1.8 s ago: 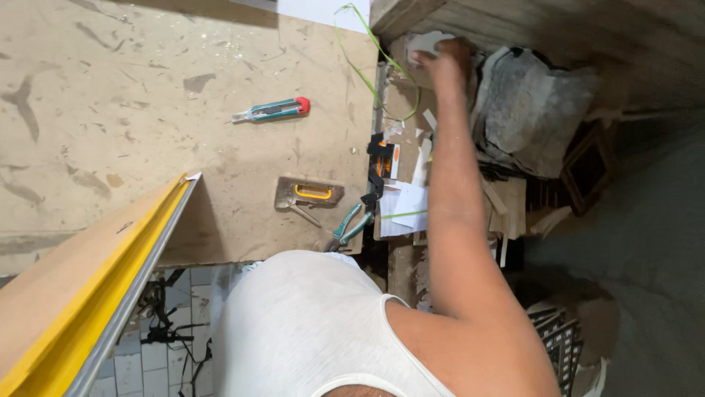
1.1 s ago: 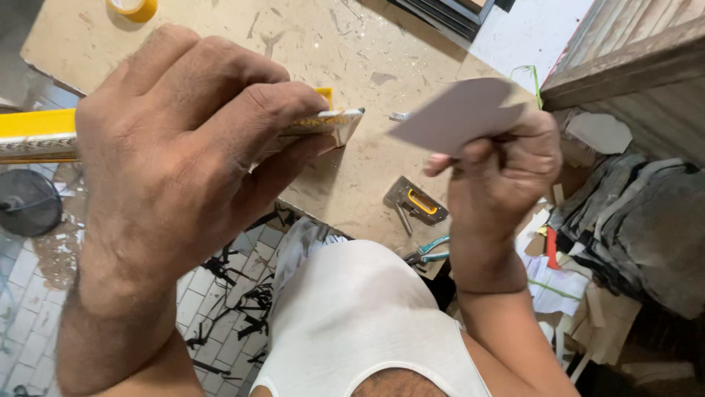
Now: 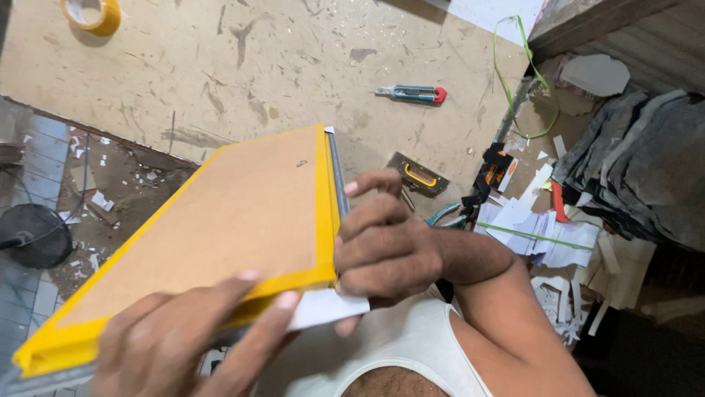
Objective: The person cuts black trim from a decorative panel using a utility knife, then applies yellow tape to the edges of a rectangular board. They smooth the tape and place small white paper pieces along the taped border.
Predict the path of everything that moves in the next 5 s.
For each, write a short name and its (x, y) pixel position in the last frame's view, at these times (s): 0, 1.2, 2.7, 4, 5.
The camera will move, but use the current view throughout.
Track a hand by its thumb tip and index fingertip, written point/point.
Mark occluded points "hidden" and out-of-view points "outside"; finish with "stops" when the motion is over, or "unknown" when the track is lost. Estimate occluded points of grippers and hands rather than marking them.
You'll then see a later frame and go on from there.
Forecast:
yellow-taped framed board: (226, 232) (253, 140) (280, 177) (209, 124) (214, 110)
white paper corner piece: (327, 307) (363, 184) hidden (382, 171) hidden
left hand: (254, 320)/(267, 288) (364, 201)/(361, 188) (267, 203)/(239, 191) (331, 164)/(300, 156) (360, 158)/(368, 145)
right hand: (341, 337)/(345, 283) (402, 201)/(417, 178) (352, 201)/(342, 180) (583, 56)/(610, 56) (577, 69)/(597, 72)

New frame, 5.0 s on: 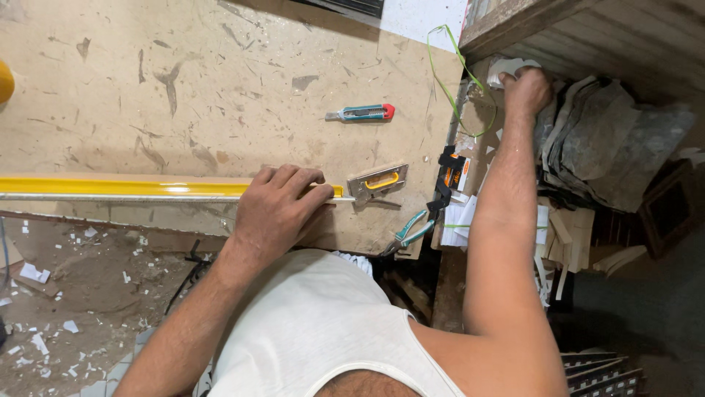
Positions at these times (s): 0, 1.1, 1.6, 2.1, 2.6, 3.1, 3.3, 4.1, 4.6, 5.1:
yellow-taped framed board: (154, 190) (150, 184) (195, 167) (203, 168) (168, 206) (152, 210) (154, 208) (146, 216) (147, 216) (159, 211)
metal staple gun with yellow handle: (378, 184) (378, 184) (378, 184) (378, 184) (378, 184) (378, 184) (378, 184) (352, 210) (323, 209) (361, 186)
white paper corner piece: hidden hidden hidden hidden hidden (253, 112) (241, 105) (243, 105) stops
white paper corner piece: (511, 69) (517, 62) (346, 166) (346, 164) (339, 213) (299, 209) (299, 194) (307, 194) (305, 195) (311, 192)
left hand: (321, 203)/(326, 190) (336, 198)/(325, 185) (340, 182)/(332, 151) (338, 171)/(336, 157) (322, 225)/(328, 203) (229, 241)/(236, 217) (248, 245)/(256, 207) (306, 211)/(299, 198) (305, 209)/(300, 196) (92, 247)/(52, 263)
right hand: (498, 71)/(515, 71) (527, 61)/(530, 65) (353, 177)/(365, 174) (346, 173)/(363, 171) (331, 223)/(344, 207) (309, 221)/(304, 213) (309, 207)/(306, 201) (350, 219)/(360, 212) (312, 216)/(331, 214) (308, 214)/(316, 191)

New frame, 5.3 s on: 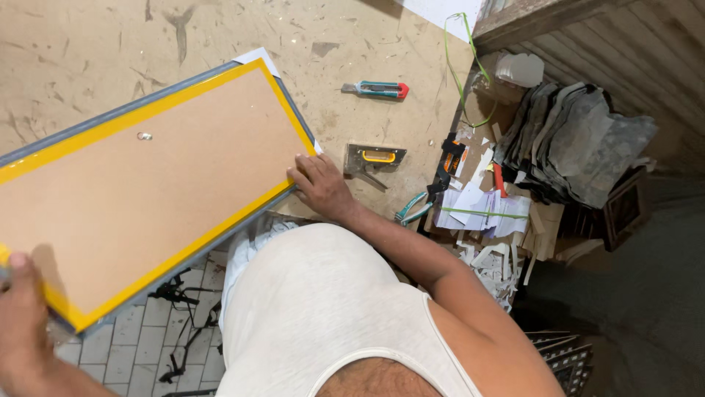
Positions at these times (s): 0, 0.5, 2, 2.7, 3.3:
yellow-taped framed board: (143, 187) (221, 221) (149, 239) (238, 288) (284, 270)
white paper corner piece: (259, 58) hidden hidden hidden (183, 191)
white paper corner piece: (318, 148) (316, 138) hidden (390, 183) (305, 124)
white paper corner piece: (520, 68) (520, 68) (301, 76) (330, 220) (393, 297)
left hand: (32, 260)/(31, 256) (191, 246)/(160, 233) (371, 163)/(365, 114) (411, 290)/(390, 273) (291, 383)/(301, 329)
right hand: (300, 189)/(295, 169) (366, 102)/(383, 79) (383, 120)/(414, 102) (374, 295)/(403, 233) (419, 328)/(426, 303)

